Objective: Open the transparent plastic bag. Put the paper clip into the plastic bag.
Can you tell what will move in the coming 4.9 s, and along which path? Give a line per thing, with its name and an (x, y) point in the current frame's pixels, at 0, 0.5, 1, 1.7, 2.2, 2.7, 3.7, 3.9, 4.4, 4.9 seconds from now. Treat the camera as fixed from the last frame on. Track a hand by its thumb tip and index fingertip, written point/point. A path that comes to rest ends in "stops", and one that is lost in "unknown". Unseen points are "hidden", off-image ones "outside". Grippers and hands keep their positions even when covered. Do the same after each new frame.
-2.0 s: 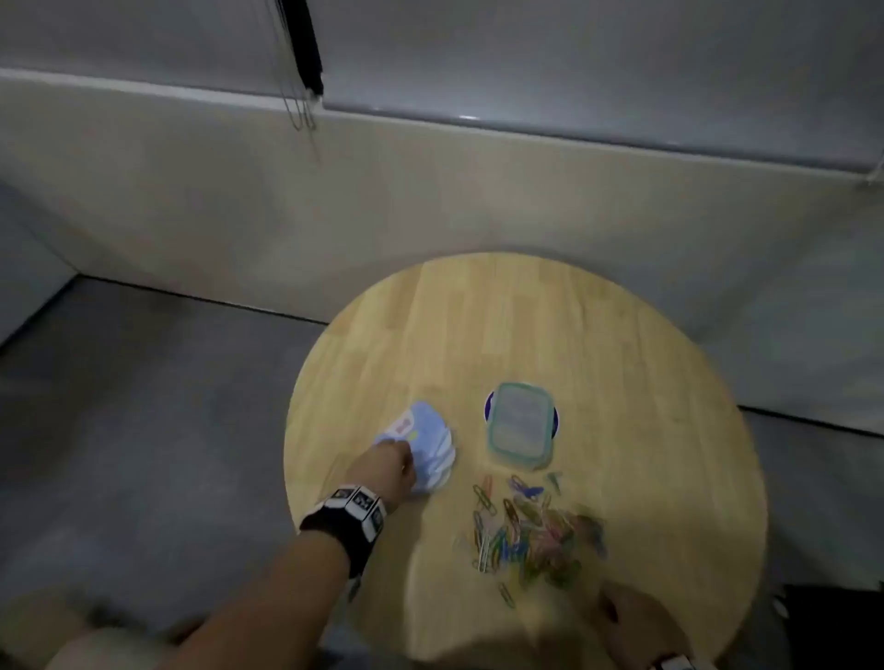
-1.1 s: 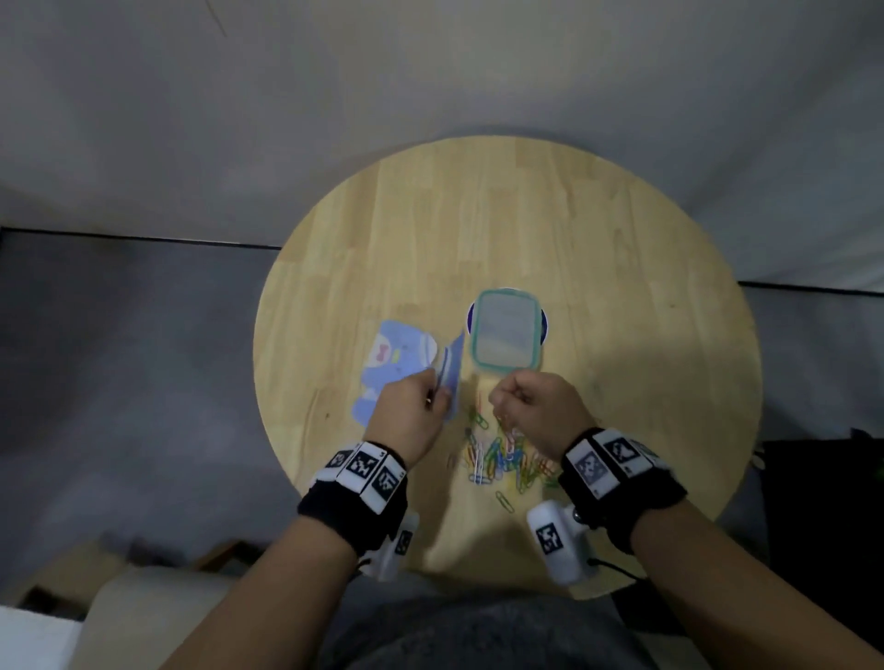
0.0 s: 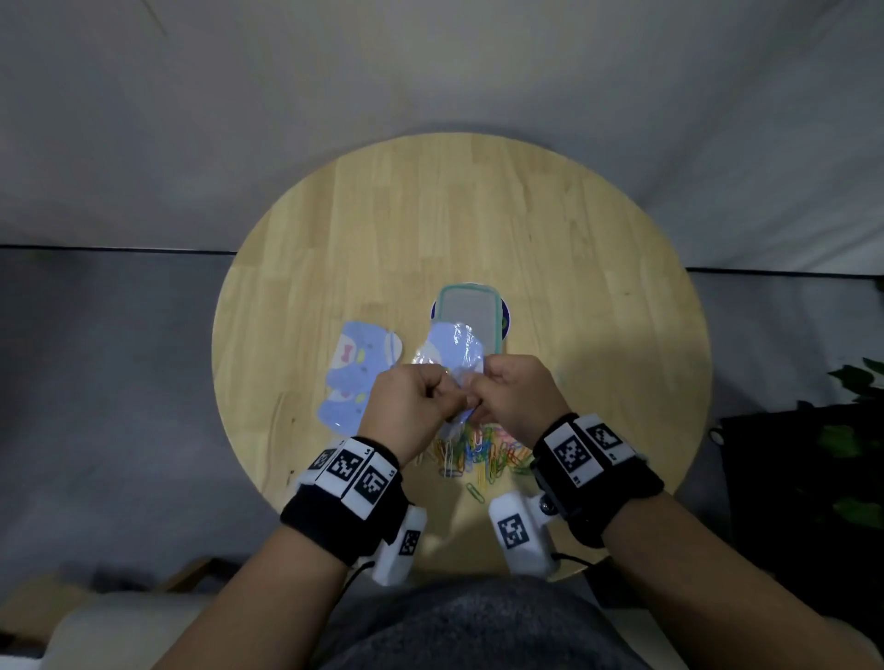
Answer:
clear and blue plastic bag: (452, 365) (459, 410) (448, 425) (448, 422) (457, 470) (469, 453) (476, 424) (483, 418) (483, 402) (460, 413)
bunch of colorful paper clips: (485, 452) (485, 452) (485, 452) (485, 452) (485, 452) (485, 452) (519, 395) (518, 373) (490, 396) (506, 438)
left hand: (465, 397)/(451, 412) (450, 377)/(456, 401) (454, 405)/(450, 418) (455, 409)/(441, 420) (470, 500)/(470, 432) (473, 483)/(467, 419) (487, 458)/(464, 393) (495, 449)/(468, 392) (510, 427)/(467, 370) (476, 446)/(439, 381)
right hand: (463, 379)/(477, 401) (480, 398)/(448, 384) (495, 399)/(487, 410) (474, 440)/(439, 402) (501, 454)/(441, 418) (499, 482)/(467, 415) (512, 400)/(527, 393) (503, 380)/(513, 375) (487, 396)/(483, 373) (523, 473)/(525, 418)

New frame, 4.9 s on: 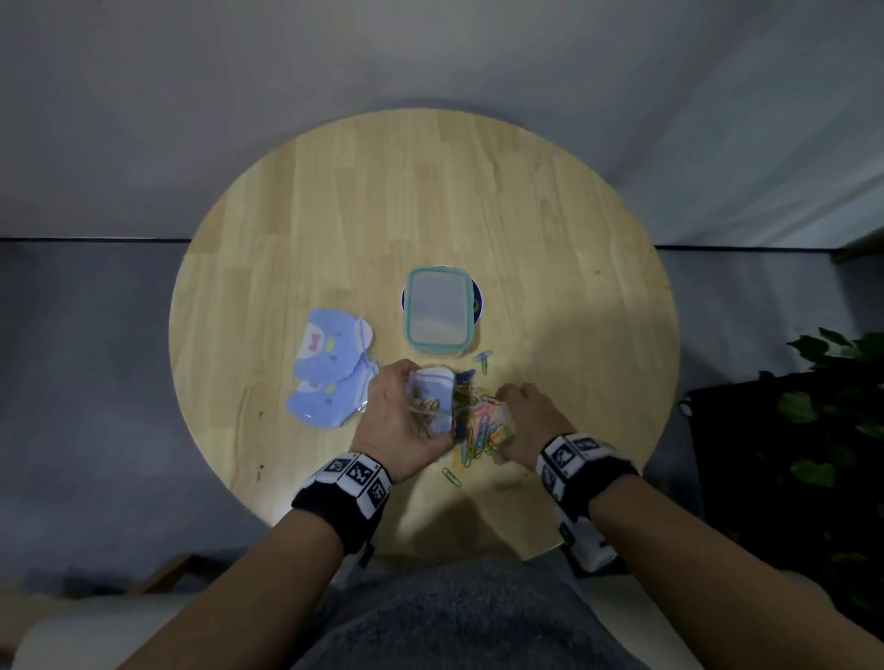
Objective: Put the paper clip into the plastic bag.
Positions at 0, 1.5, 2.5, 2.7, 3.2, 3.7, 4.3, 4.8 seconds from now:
clear and blue plastic bag: (432, 399) (426, 401) (449, 374) (429, 397) (425, 403) (446, 386) (454, 384) (427, 399)
bunch of colorful paper clips: (481, 421) (464, 411) (483, 422) (483, 422) (466, 404) (482, 373) (473, 411) (468, 432)
left hand: (449, 431)/(410, 368) (439, 436)/(406, 375) (478, 403)/(426, 345) (451, 423)/(409, 371) (441, 436)/(403, 376) (458, 414)/(428, 367) (479, 394)/(439, 355) (450, 424)/(405, 374)
right hand: (498, 455)/(499, 401) (467, 428)/(483, 382) (513, 329)/(507, 318) (527, 367)/(534, 347) (475, 395)/(471, 388) (498, 380)/(492, 373) (438, 349)/(442, 349) (486, 456)/(490, 410)

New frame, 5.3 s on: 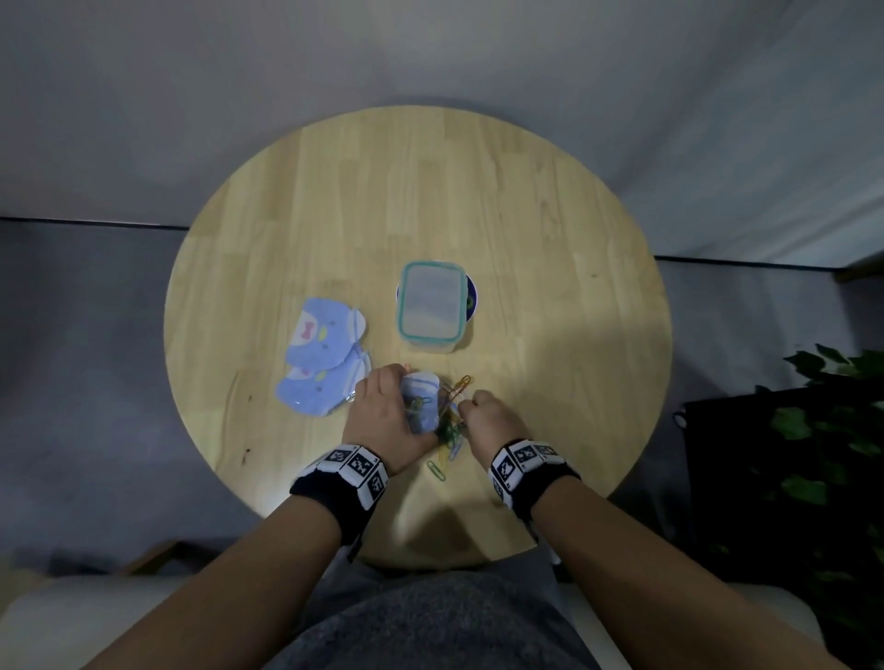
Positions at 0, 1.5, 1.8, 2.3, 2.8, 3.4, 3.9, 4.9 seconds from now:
clear and blue plastic bag: (421, 402) (440, 384) (427, 395) (428, 389) (413, 378) (397, 401) (399, 401) (439, 373)
bunch of colorful paper clips: (453, 417) (438, 386) (426, 400) (428, 386) (446, 413) (446, 413) (438, 398) hidden
left hand: (434, 434)/(402, 378) (459, 412)/(424, 355) (438, 423)/(411, 367) (440, 412)/(418, 353) (427, 407)/(396, 350) (408, 429)/(379, 374) (410, 432)/(381, 372) (459, 406)/(427, 342)
right hand: (473, 419)/(469, 407) (498, 328)/(481, 333) (494, 346)/(477, 349) (431, 377)/(436, 379) (478, 323)/(470, 334) (467, 380)/(472, 374) (459, 393)/(459, 385) (438, 360)/(439, 358)

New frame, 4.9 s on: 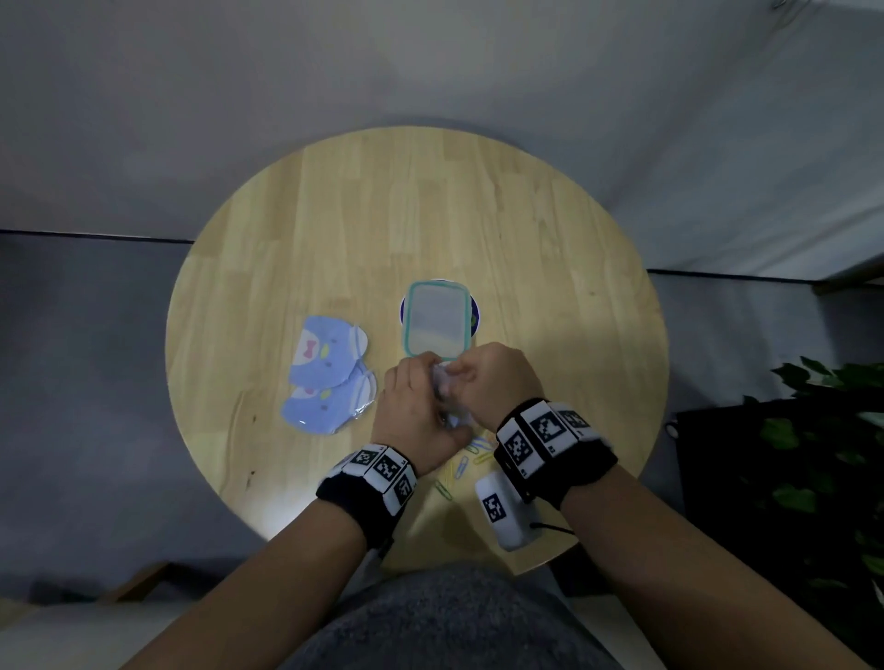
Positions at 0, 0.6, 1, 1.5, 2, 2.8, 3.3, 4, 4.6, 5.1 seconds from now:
clear and blue plastic bag: (447, 394) (441, 387) (436, 384) (440, 369) (420, 378) (408, 397) (410, 398) (423, 404) (435, 398) (441, 395)
bunch of colorful paper clips: hidden (438, 397) (433, 394) (440, 377) (416, 395) (408, 411) (408, 410) (421, 416) (431, 410) (438, 402)
left hand: (467, 426)/(435, 363) (465, 424)/(420, 357) (456, 415)/(417, 356) (464, 392)/(425, 351) (440, 406)/(397, 359) (427, 424)/(386, 379) (425, 425)/(387, 383) (436, 432)/(398, 383) (452, 422)/(414, 376) (456, 425)/(420, 368)
right hand: (447, 382)/(448, 380) (457, 386)/(453, 390) (454, 389)/(457, 390) (436, 389)/(431, 373) (490, 386)/(492, 369) (466, 463)/(455, 411) (474, 456)/(462, 441) (462, 393)/(470, 385) (439, 386)/(441, 378) (442, 360)/(439, 358)

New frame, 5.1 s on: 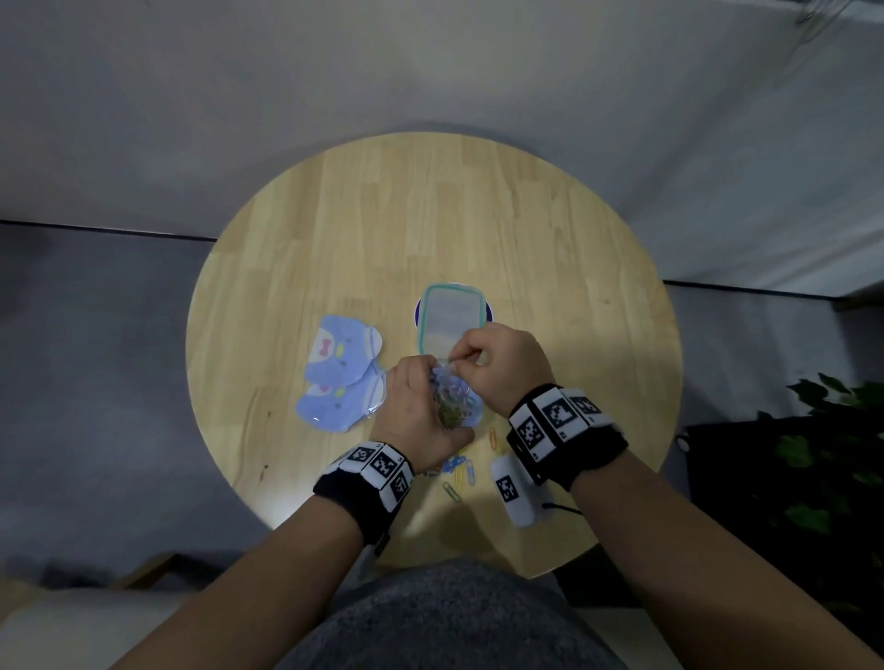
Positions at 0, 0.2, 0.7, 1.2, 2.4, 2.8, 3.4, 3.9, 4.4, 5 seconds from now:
clear and blue plastic bag: (454, 397) (448, 393) (418, 394) (395, 396) (445, 397) (438, 389) (407, 403) (410, 409) (446, 410) (441, 397)
bunch of colorful paper clips: (452, 403) (444, 402) (415, 405) (392, 407) (444, 402) (437, 400) (407, 414) (409, 419) (445, 413) (441, 405)
left hand: (469, 427)/(434, 370) (462, 420)/(427, 367) (436, 421)/(395, 372) (411, 423)/(372, 379) (463, 421)/(427, 372) (456, 417)/(418, 372) (427, 429)/(385, 389) (422, 439)/(387, 400) (456, 437)/(426, 389) (460, 418)/(423, 381)
right hand: (457, 363)/(454, 360) (463, 355)/(461, 360) (507, 414)/(492, 388) (435, 434)/(449, 406) (460, 365)/(453, 373) (482, 351)/(462, 360) (465, 462)/(439, 426) (462, 461)/(464, 447) (467, 392)/(476, 396) (444, 387)/(450, 400)

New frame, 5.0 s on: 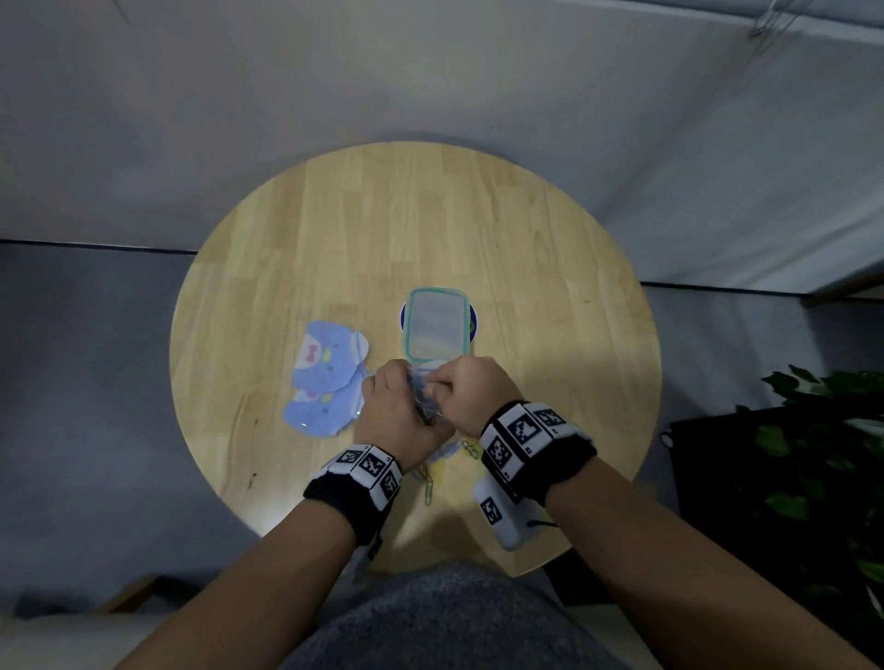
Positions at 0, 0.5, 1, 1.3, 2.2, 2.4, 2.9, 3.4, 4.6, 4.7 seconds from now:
clear and blue plastic bag: (428, 397) (432, 383) (445, 403) (441, 400) (432, 383) (435, 377) (402, 351) (368, 384) (414, 403) (423, 392)
bunch of colorful paper clips: (428, 405) (430, 391) (442, 406) (438, 398) (424, 381) (428, 380) (406, 360) (367, 394) (412, 415) (421, 405)
left hand: (448, 416)/(410, 382) (466, 416)/(412, 351) (445, 428)/(429, 399) (440, 417)/(434, 394) (442, 405)/(438, 375) (442, 398)/(437, 370) (445, 386)/(380, 309) (393, 409)/(348, 368) (427, 433)/(395, 377) (439, 419)/(404, 364)
right hand: (431, 386)/(438, 399) (444, 389)/(446, 391) (466, 393)/(457, 389) (462, 396)/(458, 390) (456, 378)/(441, 364) (451, 368)/(448, 358) (411, 336)/(415, 335) (438, 350)/(430, 352) (427, 369)/(430, 365) (428, 356)/(429, 352)

